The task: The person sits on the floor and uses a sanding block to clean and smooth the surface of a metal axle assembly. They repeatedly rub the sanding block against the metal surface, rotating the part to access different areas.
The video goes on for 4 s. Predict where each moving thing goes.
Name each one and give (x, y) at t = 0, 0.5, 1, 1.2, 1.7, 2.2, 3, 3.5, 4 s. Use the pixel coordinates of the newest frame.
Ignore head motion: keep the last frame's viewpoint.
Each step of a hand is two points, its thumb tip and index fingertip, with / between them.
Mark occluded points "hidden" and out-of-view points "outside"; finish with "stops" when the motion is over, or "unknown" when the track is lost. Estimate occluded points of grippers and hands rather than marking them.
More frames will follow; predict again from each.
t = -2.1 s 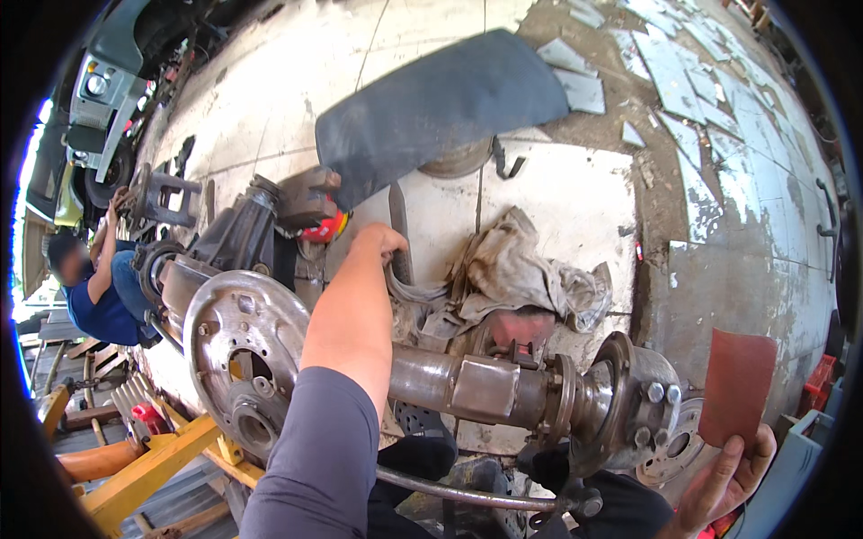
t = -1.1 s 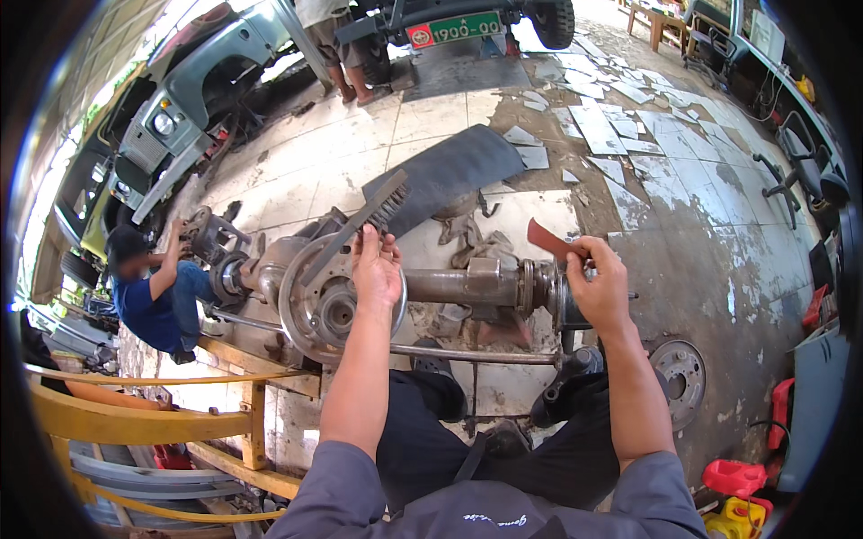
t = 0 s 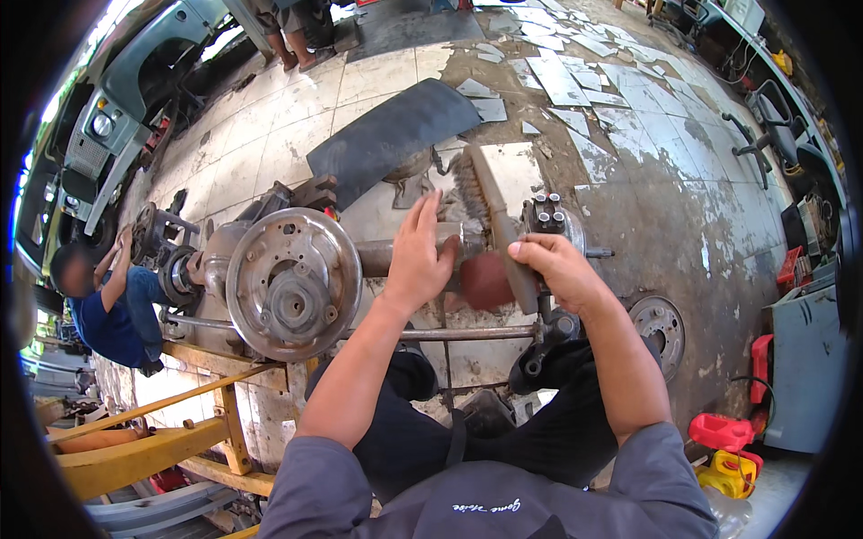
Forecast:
wooden-handled wire brush: (500, 226) (526, 216) (527, 246) (525, 262) (525, 254) (524, 245) (524, 245) (519, 232) (518, 236)
red sandpaper sheet: (485, 280) (491, 258) (433, 226) (437, 226) stops
left hand: (461, 238)/(446, 205) (462, 235)/(474, 239) (452, 247)/(447, 239) (460, 259)/(456, 233) (457, 270)/(460, 234) stops
right hand: (513, 245)/(504, 256) (540, 229)/(532, 233) (528, 290)/(546, 249) (520, 303)/(536, 266) (524, 290)/(536, 255) (522, 284)/(534, 247) (523, 286)/(543, 249) (513, 274)/(524, 237) (512, 283)/(525, 241)

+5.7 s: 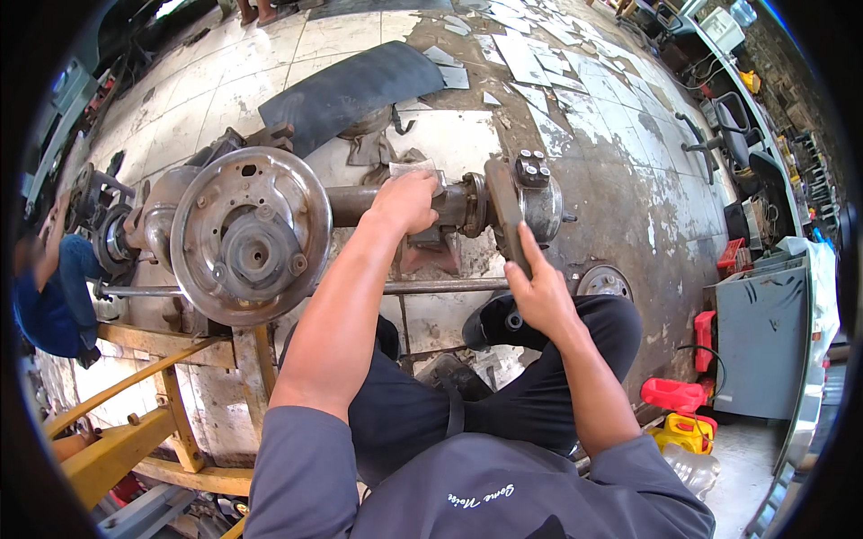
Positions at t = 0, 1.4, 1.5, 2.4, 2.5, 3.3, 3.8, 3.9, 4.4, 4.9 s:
wooden-handled wire brush: (508, 216) (494, 196) (491, 175) (488, 208) (490, 224) (489, 174) (501, 192) (503, 206) (481, 157) (489, 164)
right hand: (508, 264)/(522, 222) (496, 239)/(509, 199) (493, 213)/(506, 179) (491, 261)/(504, 213) (491, 278)/(506, 229) (492, 219)/(509, 184) (503, 233)/(523, 202) (508, 251)/(527, 213) (488, 178)/(496, 162) (494, 198)/(506, 166)

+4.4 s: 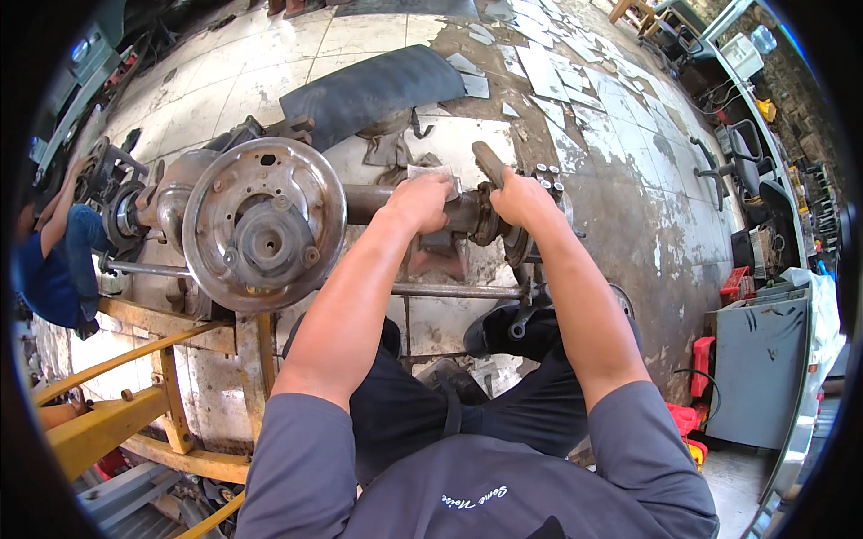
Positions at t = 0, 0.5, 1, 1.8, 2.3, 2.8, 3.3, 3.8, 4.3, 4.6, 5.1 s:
wooden-handled wire brush: (496, 172) (503, 181) (515, 218) (510, 200) (508, 201) (509, 205) (508, 219) (516, 224) (514, 227) (510, 219) (509, 217)
right hand: (501, 194)/(510, 179) (506, 214)/(520, 184) (507, 262)/(528, 224) (506, 240)/(520, 209) (506, 247)/(520, 211) (506, 249)/(518, 214) (512, 266)/(522, 226) (518, 269)/(529, 226) (515, 270)/(526, 229) (507, 265)/(522, 225) (502, 262)/(519, 222)

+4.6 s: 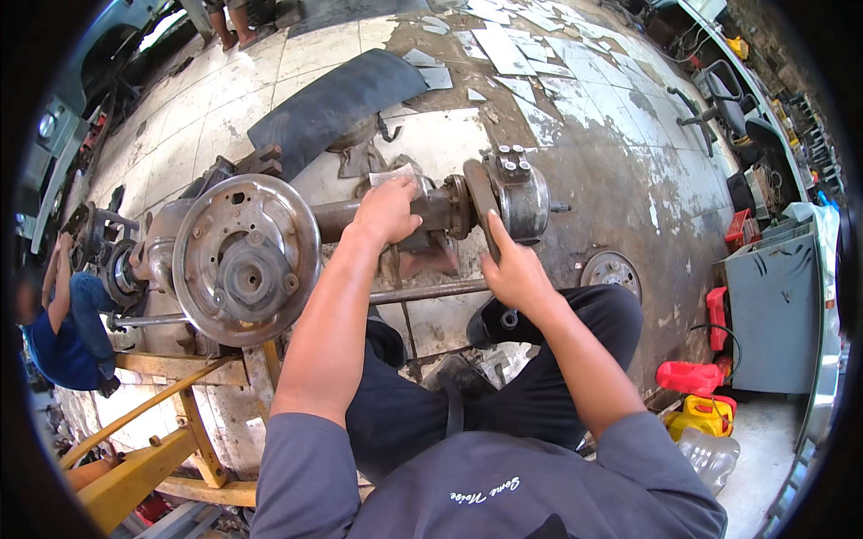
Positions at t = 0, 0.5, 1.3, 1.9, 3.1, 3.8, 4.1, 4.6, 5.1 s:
wooden-handled wire brush: (484, 208) (484, 206) (481, 196) (503, 268) (486, 179) (466, 165) (448, 176) (479, 120) (550, 123)
right hand: (488, 255)/(498, 211) (484, 253)/(495, 208) (481, 247)/(493, 201) (510, 321)/(521, 274) (490, 195)/(509, 203) (484, 157)/(491, 167) (469, 172)/(472, 174) (503, 119)/(507, 127) (572, 139)/(563, 140)

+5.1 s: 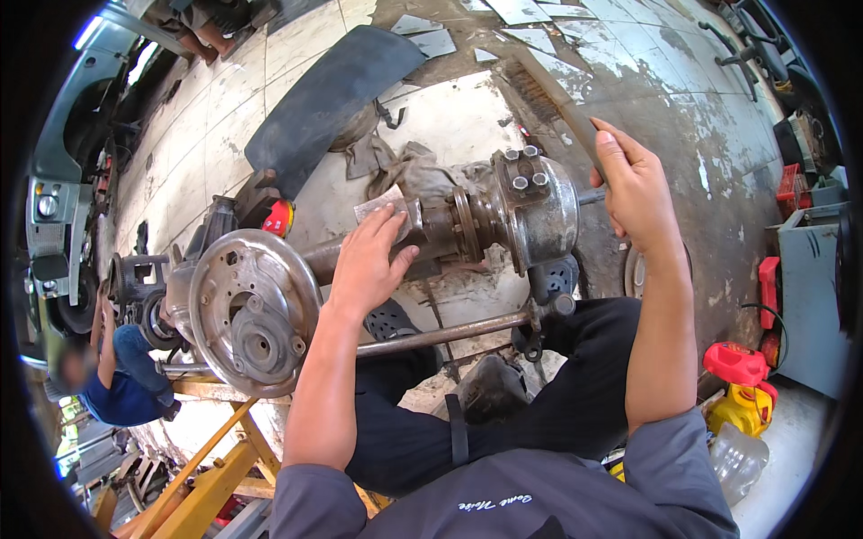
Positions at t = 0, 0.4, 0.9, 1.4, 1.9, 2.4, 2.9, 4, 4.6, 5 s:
wooden-handled wire brush: (566, 110) (498, 162) (496, 223) (490, 203) (484, 193) (489, 196) (494, 216) (478, 205) (495, 192) (505, 242)
left hand: (411, 250)/(398, 214) (414, 249)/(402, 210) (426, 252)/(414, 205) (428, 249)/(414, 207) (428, 248)/(419, 214) (423, 249)/(416, 208) (419, 250)/(412, 208) (425, 267)/(401, 204) (434, 259)/(413, 202) (432, 260)/(417, 203)
right hand: (598, 136)/(588, 130) (524, 209)/(526, 170) (505, 285)/(510, 234) (496, 260)/(504, 214) (490, 242)/(496, 200) (492, 251)/(496, 204) (498, 277)/(505, 227) (484, 272)/(487, 220) (495, 251)/(507, 200) (507, 302)/(519, 249)

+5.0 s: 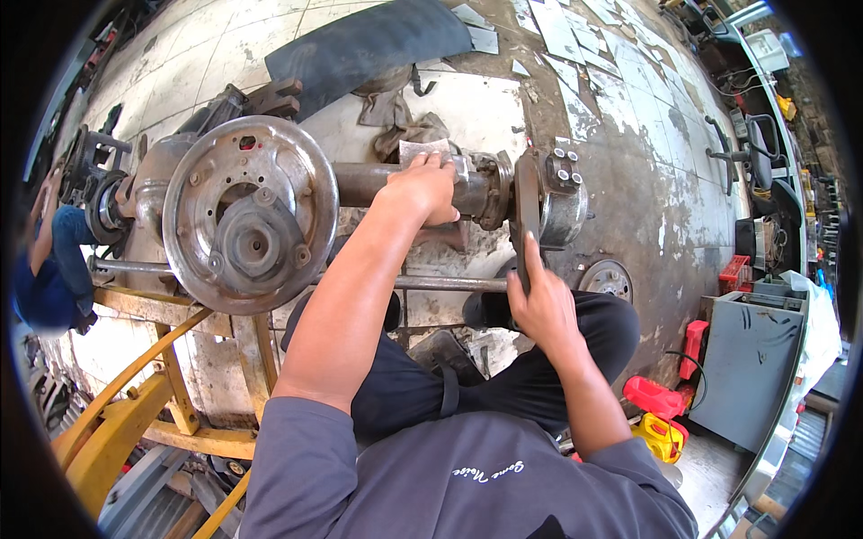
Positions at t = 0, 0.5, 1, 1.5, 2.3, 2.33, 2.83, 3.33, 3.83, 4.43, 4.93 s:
wooden-handled wire brush: (527, 218) (527, 227) (538, 241) (549, 192) (527, 170) (526, 170) (527, 164) (522, 161) (523, 164) (517, 156) (521, 157)
right hand: (514, 269)/(534, 228) (511, 283)/(530, 239) (536, 297)/(561, 252) (564, 239)/(575, 214) (538, 180)/(551, 183) (539, 179)/(554, 184) (547, 182)/(550, 182) (537, 175)/(544, 176) (539, 187)/(544, 184) (522, 192)/(523, 190) (514, 197)/(520, 198)

